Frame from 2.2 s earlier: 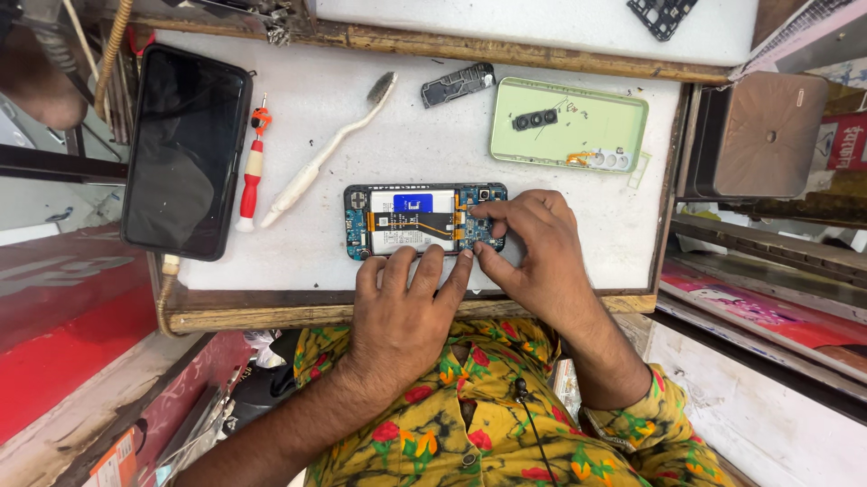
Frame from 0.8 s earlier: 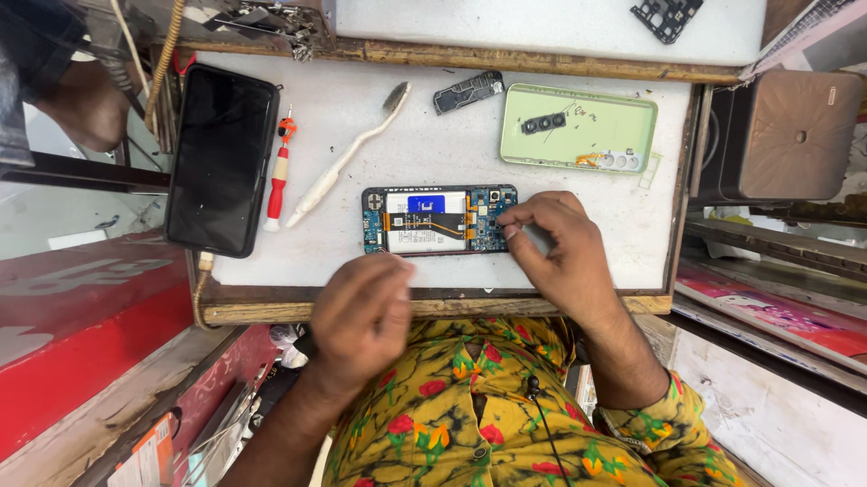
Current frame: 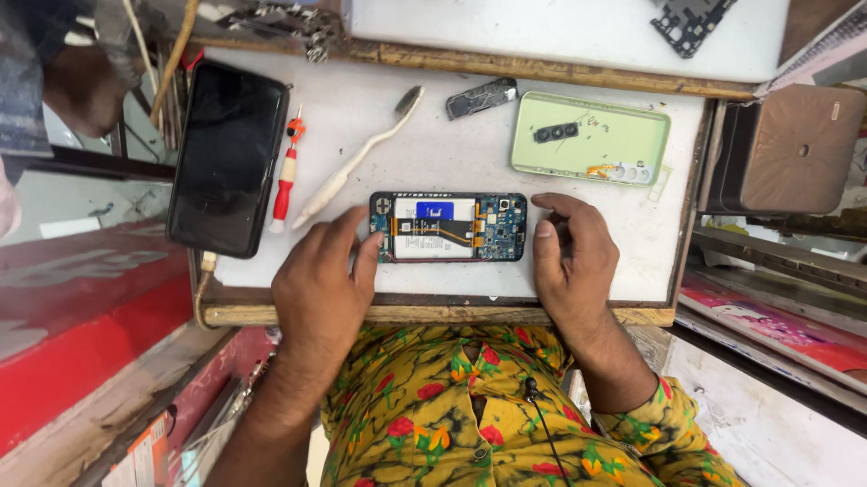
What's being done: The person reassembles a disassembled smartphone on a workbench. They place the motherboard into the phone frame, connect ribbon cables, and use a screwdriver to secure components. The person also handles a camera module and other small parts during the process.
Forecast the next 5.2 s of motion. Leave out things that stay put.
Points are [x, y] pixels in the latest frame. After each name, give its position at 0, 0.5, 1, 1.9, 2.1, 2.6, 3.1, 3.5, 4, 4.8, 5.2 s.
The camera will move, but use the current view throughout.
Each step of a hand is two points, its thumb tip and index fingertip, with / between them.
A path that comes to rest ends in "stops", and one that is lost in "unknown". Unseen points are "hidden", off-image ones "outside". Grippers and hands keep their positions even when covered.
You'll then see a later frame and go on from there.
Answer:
opened smartphone with exposed battery and board: [447, 227] [442, 237] [449, 237] [444, 210] [450, 220] [452, 219] [452, 219] [452, 219] [452, 219] [452, 219] [452, 191]
small black speaker cover plate: [481, 99] [481, 99] [481, 99] [481, 99] [481, 99] [481, 99] [481, 99] [481, 99] [507, 113] [412, 270] [446, 278]
left hand: [380, 237]/[360, 204] [377, 252]/[371, 204] [384, 254]/[375, 205] [445, 284]/[399, 258] [459, 295]/[409, 274] [454, 210]/[438, 194] [563, 98]/[575, 77] [657, 70]/[690, 12] [465, 130]/[440, 118] [420, 285]/[425, 247] [442, 279]/[436, 238]
right hand: [547, 219]/[545, 203] [534, 234]/[540, 212] [518, 280]/[548, 236] [495, 247]/[478, 238] [484, 253]/[467, 244] [537, 215]/[542, 187] [563, 194]/[551, 183] [512, 223]/[500, 216] [524, 224]/[511, 215] [558, 208]/[545, 198] [499, 231]/[485, 218]

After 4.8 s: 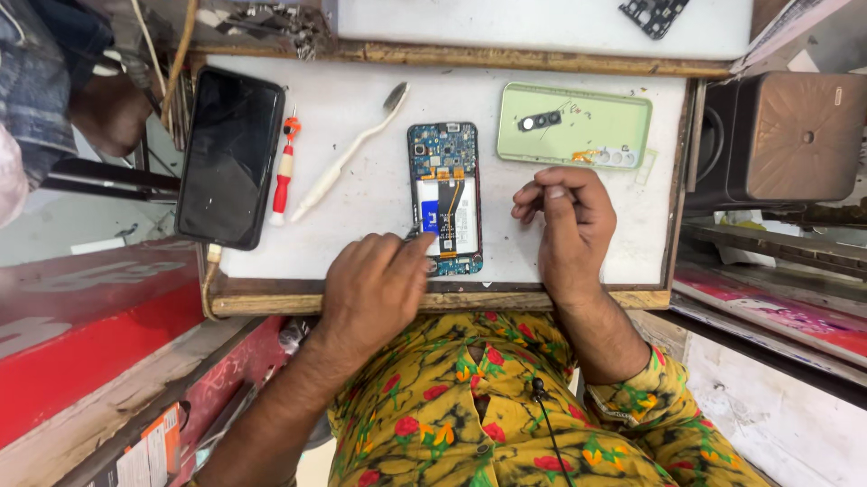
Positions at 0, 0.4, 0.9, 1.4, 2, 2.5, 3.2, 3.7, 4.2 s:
opened smartphone with exposed battery and board: [446, 199] [456, 179] [462, 167] [462, 167] [462, 167] [455, 171] [457, 171] [458, 170] [462, 160]
small black speaker cover plate: [413, 235] [449, 241] [492, 248] [491, 237] [484, 248] [466, 239] [444, 235] [453, 229] [455, 221]
left hand: [427, 267]/[430, 229] [448, 263]/[441, 221] [467, 268]/[470, 226] [472, 247]/[466, 227] [454, 261]/[446, 243] [442, 257]/[447, 233] [437, 257]/[431, 230] [439, 256]/[434, 230] [427, 274]/[437, 230]
right hand: [557, 190]/[544, 181] [502, 216]/[489, 204] [484, 254]/[483, 236] [498, 244]/[500, 241] [487, 248]/[483, 235] [532, 213]/[514, 204] [487, 255]/[488, 235] [488, 252]/[492, 234] [476, 264]/[477, 232]

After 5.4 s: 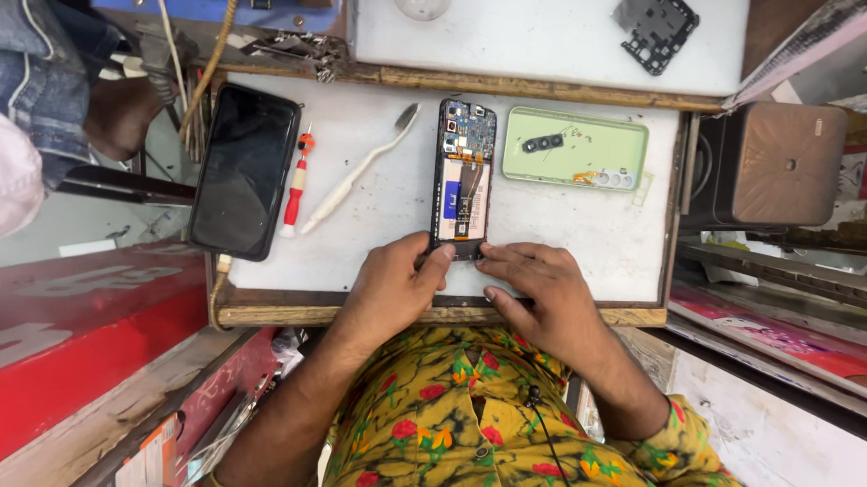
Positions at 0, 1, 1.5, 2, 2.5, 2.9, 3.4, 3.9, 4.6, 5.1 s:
opened smartphone with exposed battery and board: [463, 180] [487, 196] [474, 193] [471, 181] [455, 200] [444, 187] [451, 180] [459, 184] [469, 205] [463, 190]
small black speaker cover plate: [462, 250] [468, 270] [470, 270] [465, 257] [471, 263] [482, 239] stops
red precision screwdriver: [298, 181] [298, 181] [298, 181] [298, 181] [298, 181] [298, 181] [301, 153] [439, 168] [506, 107] [455, 147]
left hand: [450, 256]/[444, 264] [448, 267]/[451, 272] [451, 274]/[451, 273] [450, 264]/[437, 270] [447, 272]/[418, 207] [330, 205]/[310, 176] [311, 180]/[283, 174] [440, 179]/[430, 153] [511, 118]/[510, 51] [466, 158]/[433, 90]
right hand: [491, 296]/[484, 268] [492, 263]/[477, 248] [502, 263]/[483, 231] [488, 266]/[481, 221] [495, 268]/[485, 215] [505, 239]/[506, 204] [487, 273]/[488, 232] [484, 286]/[481, 242] stops

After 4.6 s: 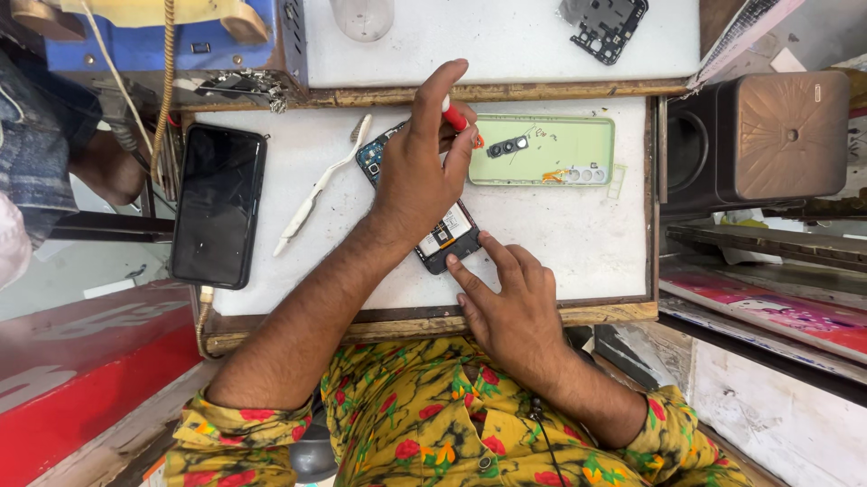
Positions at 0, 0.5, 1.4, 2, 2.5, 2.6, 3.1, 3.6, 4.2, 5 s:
opened smartphone with exposed battery and board: [440, 221] [432, 206] [422, 196] stops
red precision screwdriver: [459, 123] [410, 168] [373, 249] [396, 275] [430, 283] [432, 251] [437, 252] [427, 278] [436, 277] hidden
left hand: [471, 132]/[456, 69] [426, 177]/[383, 116] [392, 245]/[343, 205] [418, 265]/[381, 248] [435, 298]/[463, 274] [432, 286]/[434, 252] [458, 278]/[439, 252] [435, 288]/[460, 274] [429, 292]/[464, 274] [425, 285]/[459, 268]
right hand: [464, 300]/[451, 260] [465, 301]/[454, 262] [460, 302]/[441, 267] [460, 303]/[442, 269] [456, 311]/[451, 270] [445, 307]/[447, 267] [445, 284]/[448, 254] stops

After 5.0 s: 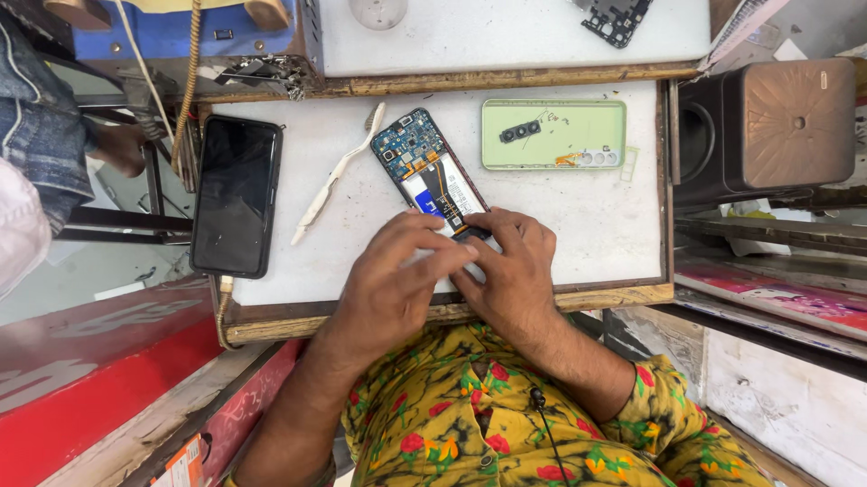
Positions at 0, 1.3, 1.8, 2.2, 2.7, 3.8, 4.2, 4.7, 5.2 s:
small black speaker cover plate: [473, 235] [471, 233] [474, 228] [469, 233] [470, 232] [453, 250] [460, 237] stops
red precision screwdriver: hidden hidden [442, 246] hidden hidden hidden [336, 226] [351, 216] [376, 222]
left hand: [437, 267]/[472, 247] [439, 260]/[459, 244] [441, 274]/[464, 252] [437, 264]/[463, 241] [441, 257]/[461, 233] [421, 258]/[422, 236] [346, 231]/[287, 194] [359, 224]/[308, 184] [386, 228]/[341, 186]
right hand: [457, 268]/[458, 239] [451, 268]/[458, 244] [453, 267]/[457, 240] [453, 265]/[458, 244] [452, 267]/[455, 237] [463, 251]/[468, 228] [540, 140]/[554, 125] [551, 128]/[559, 124] [501, 256]/[495, 227]

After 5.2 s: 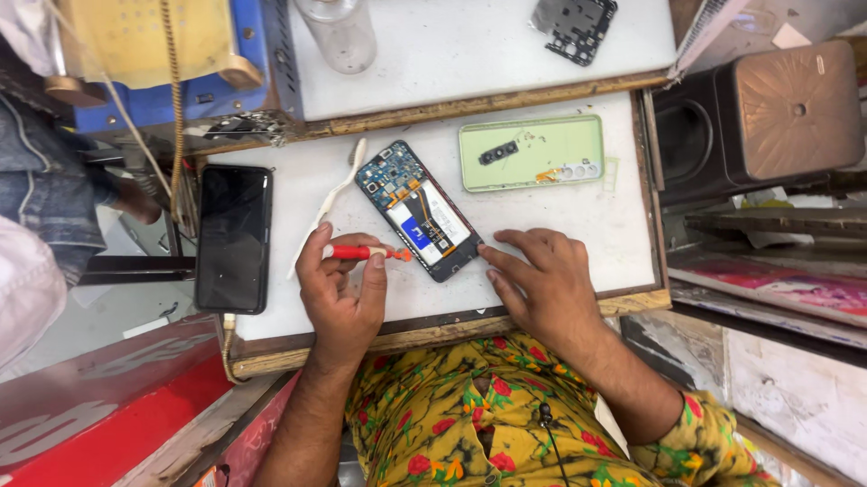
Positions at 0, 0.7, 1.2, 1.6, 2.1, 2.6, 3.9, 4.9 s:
opened smartphone with exposed battery and board: [420, 211] [415, 195] [400, 202] stops
small black speaker cover plate: [457, 260] [457, 258] [472, 246] [472, 247] [471, 248] [470, 250] hidden hidden
red precision screwdriver: [368, 253] [519, 119] [465, 195] [460, 217] [468, 253] [453, 240] hidden [467, 243]
left hand: [379, 258]/[332, 223] [528, 135]/[530, 75] [474, 201]/[441, 150] [476, 227]/[442, 178] [491, 265]/[486, 239] [466, 245]/[452, 217] [477, 257]/[505, 230] [462, 265]/[506, 246]
right hand: [494, 276]/[484, 248] [486, 260]/[486, 250] [506, 246]/[517, 223] [503, 253]/[507, 242] [491, 266]/[499, 242] [478, 272]/[477, 253] [487, 269]/[488, 247] [487, 245]/[495, 211]

